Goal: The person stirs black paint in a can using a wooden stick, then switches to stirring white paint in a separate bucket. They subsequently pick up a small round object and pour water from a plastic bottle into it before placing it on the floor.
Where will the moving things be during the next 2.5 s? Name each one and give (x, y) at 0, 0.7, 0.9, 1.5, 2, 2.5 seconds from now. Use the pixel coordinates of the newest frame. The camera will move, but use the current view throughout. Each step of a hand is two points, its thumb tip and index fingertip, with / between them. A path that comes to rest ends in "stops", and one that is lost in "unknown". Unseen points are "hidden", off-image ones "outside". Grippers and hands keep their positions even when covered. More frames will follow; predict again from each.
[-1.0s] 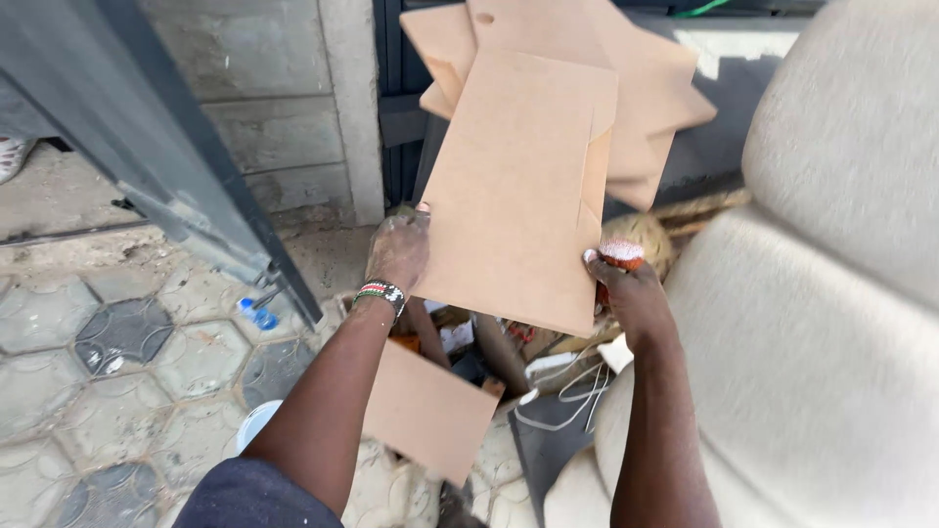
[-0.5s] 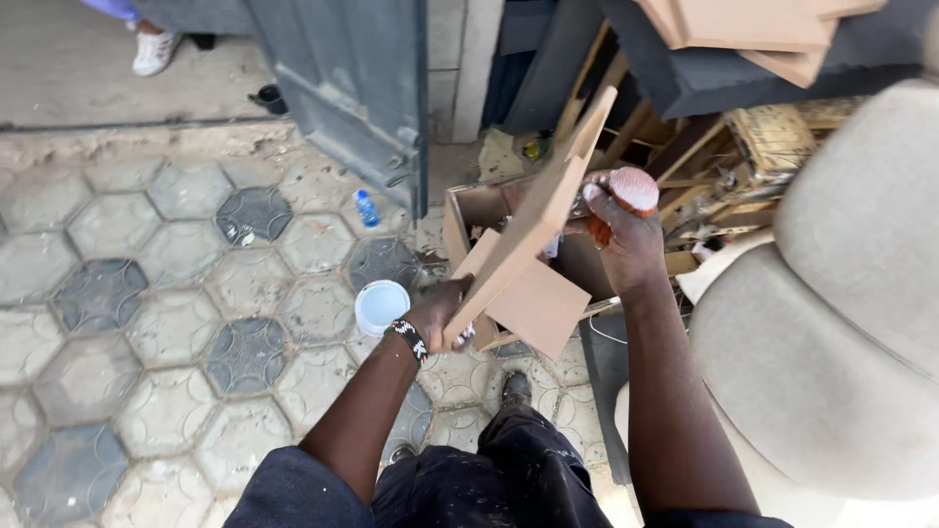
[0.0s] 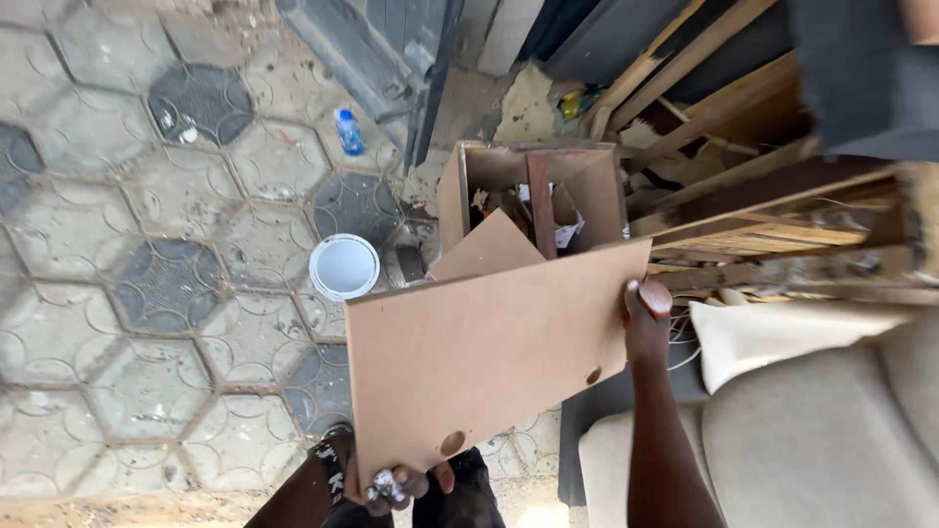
tan wooden board with two round holes: (491, 356) (509, 300) (529, 310) stops
small white paint bucket: (343, 267) (343, 267) (343, 267) (338, 260) (382, 340) (515, 426)
small round orange object with whitish top: (653, 299) (600, 343) (506, 340) (393, 274) (425, 369) (538, 458)
left hand: (435, 433)/(444, 481) (405, 270)/(407, 271) (361, 310)/(362, 306) (329, 277)/(312, 277) (368, 351)/(351, 343) (492, 429)/(475, 409)
right hand: (633, 282)/(631, 296) (584, 341)/(602, 327) (486, 339)/(490, 329) (378, 281)/(388, 285) (409, 361)/(415, 369) (521, 450)/(521, 454)

